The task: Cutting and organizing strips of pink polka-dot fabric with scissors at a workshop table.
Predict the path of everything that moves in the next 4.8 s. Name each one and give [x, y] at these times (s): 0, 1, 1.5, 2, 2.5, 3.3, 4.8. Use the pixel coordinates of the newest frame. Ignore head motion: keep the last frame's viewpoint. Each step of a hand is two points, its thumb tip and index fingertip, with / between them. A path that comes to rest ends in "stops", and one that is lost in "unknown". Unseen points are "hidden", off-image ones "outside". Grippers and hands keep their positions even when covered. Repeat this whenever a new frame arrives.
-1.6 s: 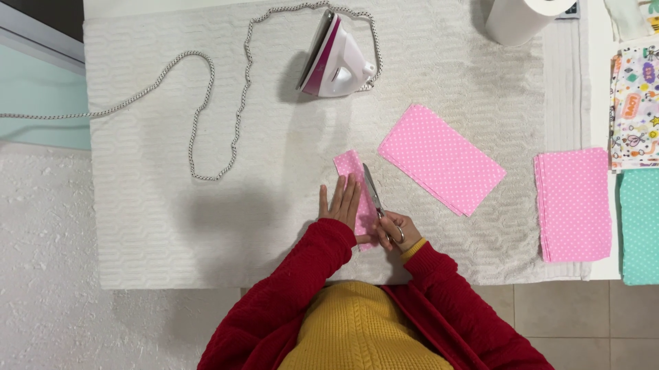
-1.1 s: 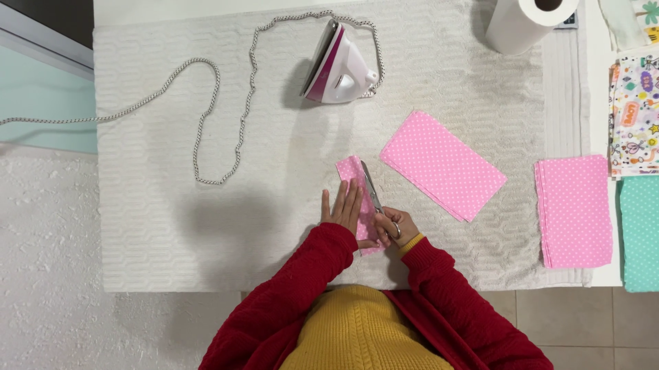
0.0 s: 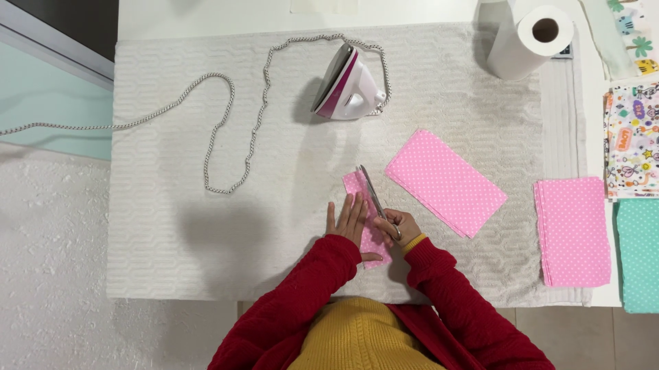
metal scissors: [378, 206] [429, 236] [489, 248] [508, 234] stops
pink polka-dot fabric strip: [368, 218] [358, 213] [321, 187] stops
pink polka-dot fabric strip: [446, 183] [446, 183] [446, 183] [446, 183] [446, 183] [450, 172] [402, 259]
left hand: [379, 262]/[365, 202] [350, 178]/[343, 166] [376, 174]/[379, 164] [434, 215]/[444, 209] [447, 220]/[459, 207] [462, 200]/[459, 195] [352, 249]/[360, 245]
right hand: [376, 218]/[378, 228] [419, 244]/[418, 248] [467, 261]/[478, 260] [504, 264]/[517, 247] [477, 225]/[480, 220] [462, 219]/[491, 198] [443, 282]/[441, 273]

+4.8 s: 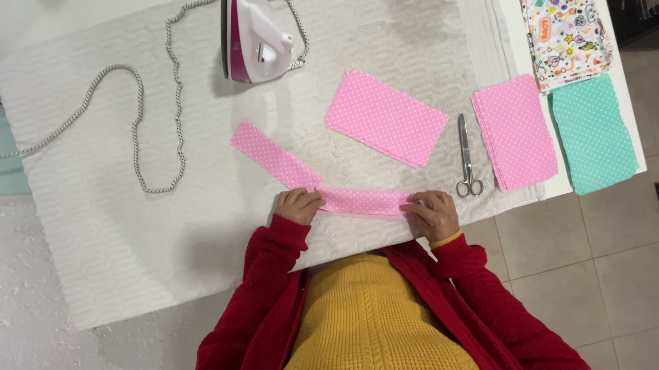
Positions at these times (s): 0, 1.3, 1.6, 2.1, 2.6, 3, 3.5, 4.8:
metal scissors: [466, 158] [466, 158] [466, 158] [462, 148] [461, 185] [459, 187] [456, 187] [442, 188]
left hand: [315, 207]/[321, 201] [367, 206]/[328, 198] [390, 206]/[331, 194] [395, 210]/[334, 197] [393, 205]/[330, 192] [392, 204]/[327, 192] stops
right hand: [408, 215]/[404, 207] [411, 229]/[398, 220] [435, 208]/[426, 197] [460, 172]/[473, 160] [486, 186]/[460, 189] [481, 192]/[482, 196] [479, 188]/[482, 198] [462, 191]/[465, 199]

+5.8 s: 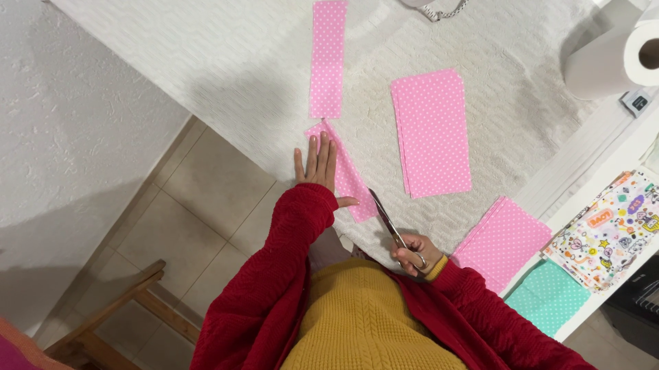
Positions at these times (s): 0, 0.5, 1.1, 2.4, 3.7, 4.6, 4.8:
metal scissors: [392, 230] [384, 219] [384, 214] [366, 189] [350, 167] [345, 151] [345, 150]
right hand: [399, 250]/[398, 257] [392, 237]/[385, 244] [388, 233]/[389, 242] [372, 208]/[374, 219] [355, 183]/[358, 194] [351, 174]/[362, 179] [352, 175]/[365, 177]

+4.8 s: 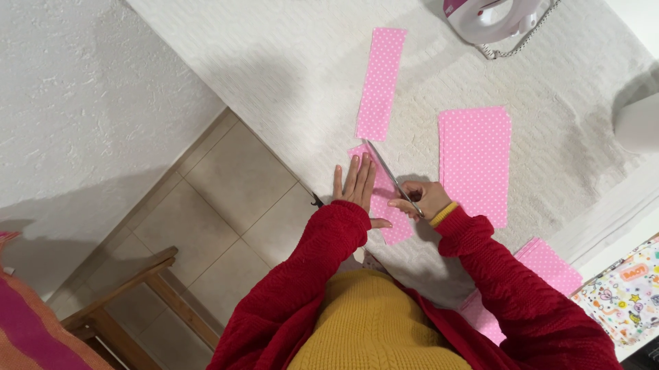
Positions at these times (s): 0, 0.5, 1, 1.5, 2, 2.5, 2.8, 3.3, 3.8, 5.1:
metal scissors: [393, 182] [394, 181] [445, 180] [470, 173] [470, 173] [470, 172] [481, 167] [520, 260] [486, 211] [389, 218]
pink polka-dot fabric strip: [382, 196] [382, 196] [384, 195] [373, 210] [371, 96] [371, 68] stops
pink polka-dot fabric strip: [475, 165] [475, 165] [475, 165] [475, 165] [475, 165] [475, 165] [475, 165] [486, 180] [481, 188] [385, 196]
left hand: [390, 229]/[370, 164] [390, 229]/[369, 163] [379, 190]/[361, 148] [356, 173]/[354, 164] [377, 57]/[378, 40] [425, 166]/[431, 168] [430, 184]/[443, 188] [434, 186]/[442, 186] [430, 161]/[426, 154] [341, 165]/[354, 169]
right hand: [391, 204]/[403, 207] [391, 202]/[403, 206] [427, 197]/[438, 188] [433, 196]/[448, 170] [360, 152]/[369, 149] [465, 195]/[475, 193] [470, 180]/[486, 184] [484, 253]/[481, 251] [466, 220]/[477, 215] [390, 235]/[399, 227]

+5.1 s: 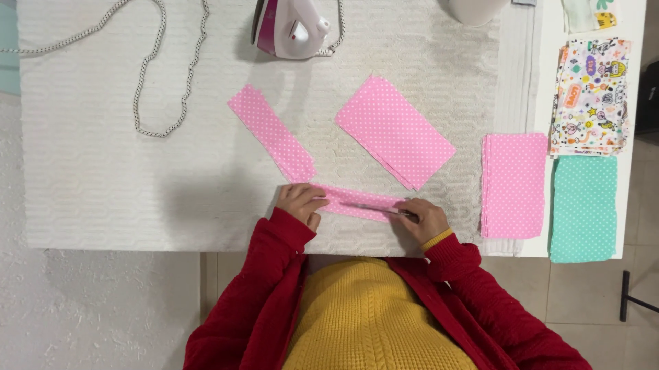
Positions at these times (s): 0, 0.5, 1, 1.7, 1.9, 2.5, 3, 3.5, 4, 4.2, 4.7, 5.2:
metal scissors: [381, 210] [396, 210] [401, 209] [415, 195] [398, 205] [401, 201] [400, 212] [398, 197] [368, 180] [375, 188] [383, 191] [451, 228]
pink polka-dot fabric strip: [358, 203] [364, 202] [376, 191] [374, 191] [375, 197] [369, 190] [370, 192] [369, 193] [363, 189] [366, 192] [373, 196] [382, 187]
left hand: [315, 208]/[326, 202] [332, 182]/[326, 175] [360, 179]/[363, 172] [380, 204]/[361, 167] [371, 195]/[360, 167] [339, 162]/[329, 142] [339, 162]/[330, 142] [337, 162]/[328, 142] [339, 162]/[331, 142] [340, 161]/[332, 143] [361, 180]/[353, 166] [390, 214]/[357, 159]
right hand: [397, 217]/[397, 206] [405, 218]/[412, 214] [400, 221]/[408, 223] [408, 215]/[413, 207] [401, 217]/[399, 210] [402, 216]/[408, 205] [408, 223]/[410, 211] [398, 206]/[392, 203] [374, 191]/[378, 183] [379, 199]/[386, 193] [384, 207]/[391, 194] [464, 240]/[443, 229]

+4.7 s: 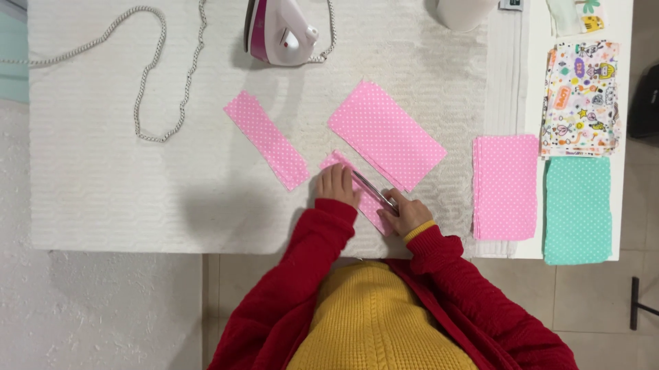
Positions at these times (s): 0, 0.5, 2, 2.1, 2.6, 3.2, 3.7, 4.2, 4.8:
metal scissors: [377, 193] [439, 232] [430, 237] [429, 235] [422, 228] [418, 223] [414, 220] [411, 215] [406, 212]
pink polka-dot fabric strip: [366, 197] [366, 190] stops
left hand: [357, 182]/[349, 168] [385, 216]/[352, 161] stops
right hand: [378, 209]/[386, 197] [457, 243]/[437, 232] [443, 252]/[442, 263] [444, 247]/[439, 261] [437, 239]/[432, 253] [433, 234]/[427, 249] [425, 234]/[424, 246] [420, 225]/[417, 239] [414, 224]/[419, 236]

